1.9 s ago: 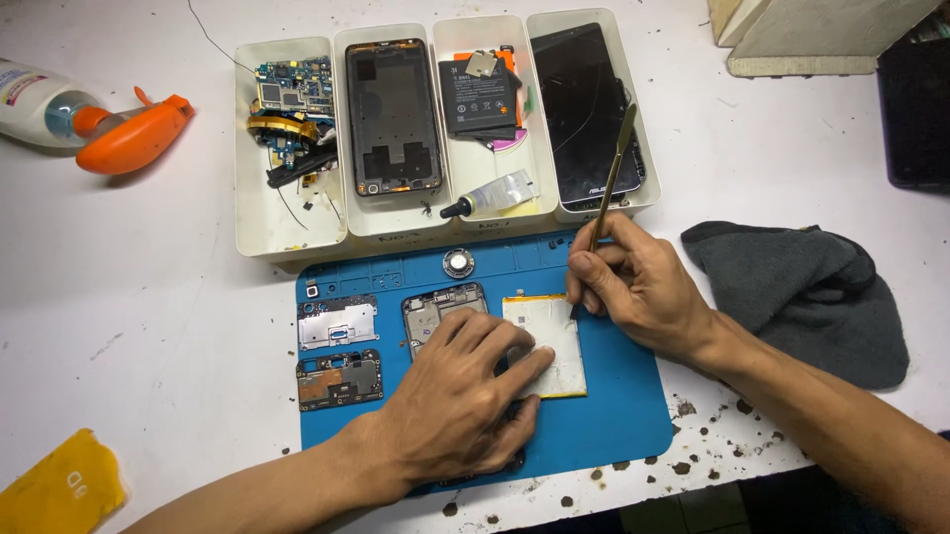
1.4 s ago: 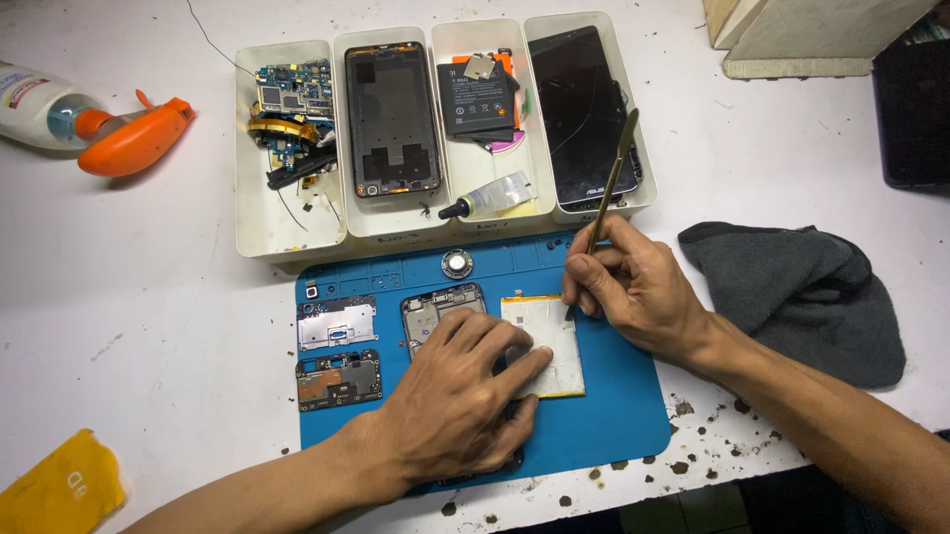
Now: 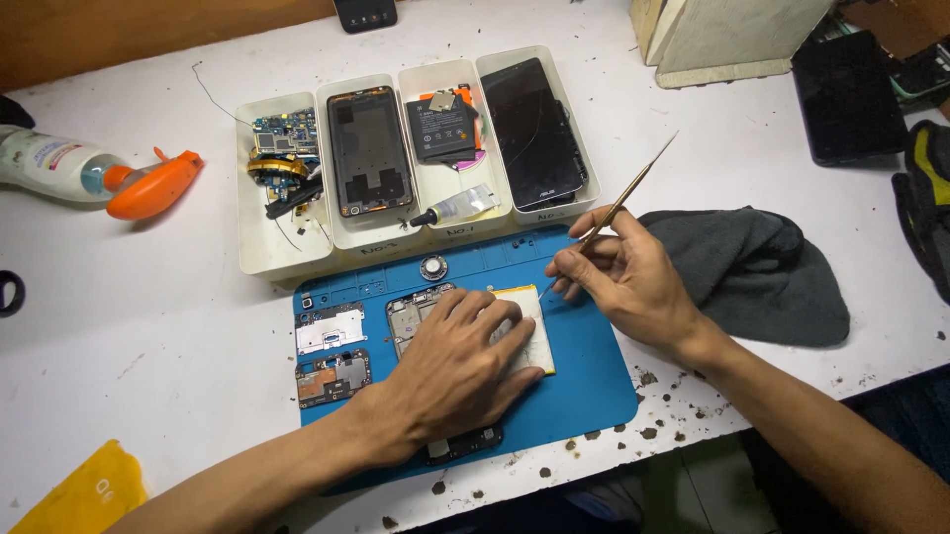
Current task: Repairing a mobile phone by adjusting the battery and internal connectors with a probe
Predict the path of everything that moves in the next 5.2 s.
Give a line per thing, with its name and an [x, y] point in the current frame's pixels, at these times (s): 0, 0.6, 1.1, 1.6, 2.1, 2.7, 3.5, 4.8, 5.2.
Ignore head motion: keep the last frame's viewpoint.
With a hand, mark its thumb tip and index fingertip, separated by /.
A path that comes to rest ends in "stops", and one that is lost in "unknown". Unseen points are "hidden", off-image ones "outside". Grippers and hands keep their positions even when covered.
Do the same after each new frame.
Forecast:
gold metal spatula probe: [610, 215] [650, 215] [587, 197] [583, 208] [571, 217] stops
left hand: [538, 371]/[532, 332] [531, 316]/[527, 313] [530, 311]/[521, 310] [523, 306]/[517, 307] [519, 328]/[515, 317] [529, 346]/[530, 319] [512, 354]/[527, 326] stops
right hand: [561, 259]/[567, 235] [607, 243]/[604, 238] [558, 233]/[554, 201] [556, 238]/[547, 203] [547, 252]/[533, 211] [552, 243]/[554, 233] [551, 251]/[556, 243] stops

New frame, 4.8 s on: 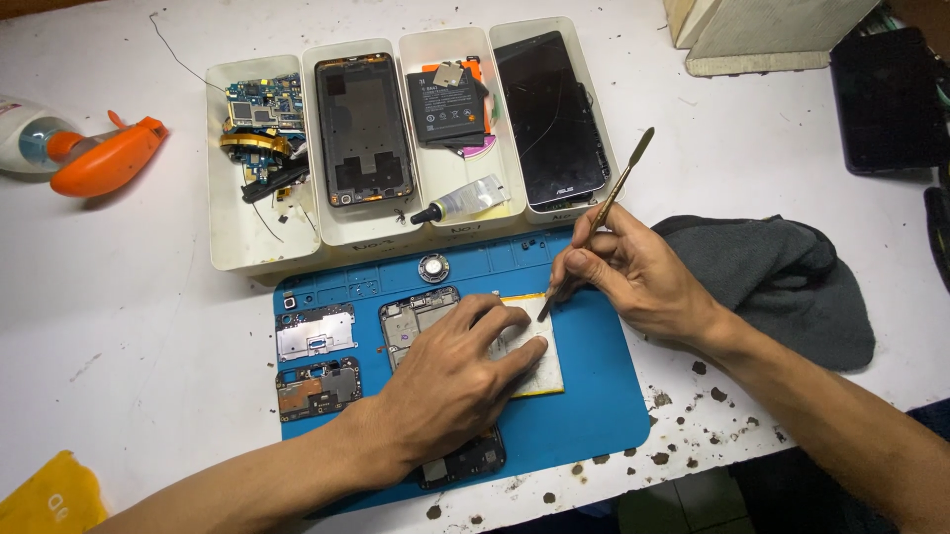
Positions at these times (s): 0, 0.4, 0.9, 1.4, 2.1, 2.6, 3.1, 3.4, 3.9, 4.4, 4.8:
gold metal spatula probe: [597, 224] [593, 228] [596, 225] [588, 233] [592, 224] [593, 224] [612, 211] [613, 211] [609, 213] stops
left hand: [524, 367]/[537, 343] [524, 367]/[538, 340] [523, 370]/[540, 342] [526, 366]/[538, 341] [528, 366]/[538, 340] [536, 358]/[528, 333] [538, 328]/[533, 328] [548, 333]/[538, 332] [532, 318]/[529, 317] stops
right hand: [569, 255]/[574, 247] [568, 258]/[572, 251] [569, 255]/[574, 247] [562, 266]/[567, 258] [569, 252]/[571, 249] [570, 254]/[572, 249] [585, 233]/[582, 222] [585, 235]/[582, 223] [578, 243]/[575, 231] [567, 258]/[565, 245] [572, 252]/[568, 238]

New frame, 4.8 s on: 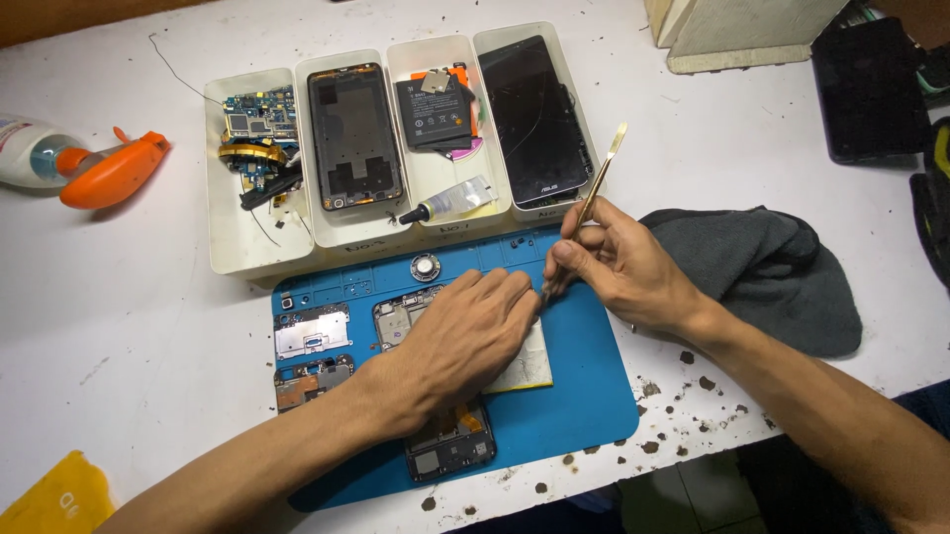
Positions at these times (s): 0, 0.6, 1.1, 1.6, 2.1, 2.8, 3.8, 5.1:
left hand: [524, 310]/[518, 316] [516, 316]/[514, 313] [512, 346]/[513, 331] [516, 327]/[524, 320] [516, 316]/[516, 320] stops
right hand: [555, 246]/[552, 233] [557, 243]/[555, 232] [549, 256]/[550, 242] [551, 248]/[550, 236] [548, 254]/[549, 240] [546, 255]/[547, 241] [558, 264]/[566, 246] [555, 266]/[561, 249]

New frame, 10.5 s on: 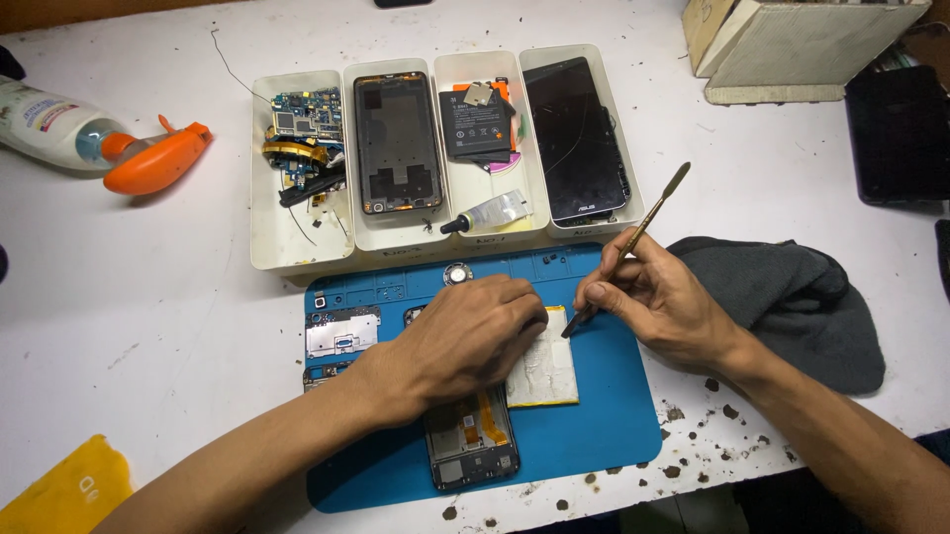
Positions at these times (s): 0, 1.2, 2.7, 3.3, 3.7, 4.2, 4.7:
gold metal spatula probe: [628, 249] [668, 200] [670, 199] [699, 193] [675, 208] [620, 367] [605, 374]
left hand: [533, 322]/[535, 323] [255, 305]/[251, 309] [235, 324]/[246, 285] [231, 316]/[235, 300] [243, 308]/[232, 282] [256, 326]/[263, 287] [284, 326]/[290, 292]
right hand: [587, 290]/[595, 272] [644, 236]/[631, 226] [640, 232]/[634, 220] [664, 219]/[659, 210] [635, 250]/[630, 228] [588, 406]/[553, 332] [583, 401]/[563, 337]

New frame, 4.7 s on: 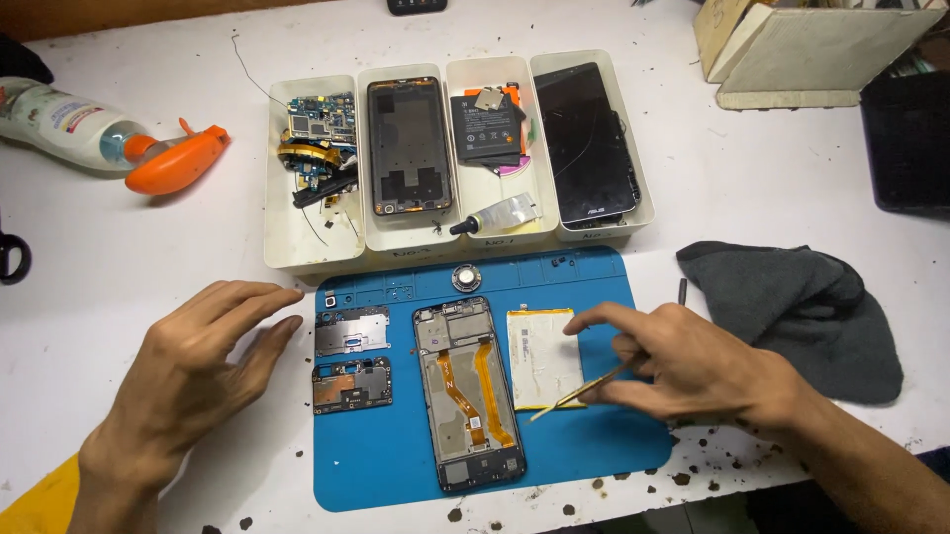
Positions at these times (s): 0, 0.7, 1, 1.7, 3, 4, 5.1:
gold metal spatula probe: [612, 378] [700, 407] [626, 472] [588, 489] [596, 483] [588, 490] [589, 490]
left hand: [293, 325]/[300, 291] [499, 410]/[502, 353] [513, 420]/[518, 342] [517, 407]/[519, 350] [529, 472]/[526, 397] stops
right hand: [589, 405]/[569, 340] [619, 403]/[583, 378] [605, 457]/[584, 423] [571, 461]/[558, 436] [563, 445]/[558, 442] [559, 451]/[549, 446] [548, 456]/[549, 443]

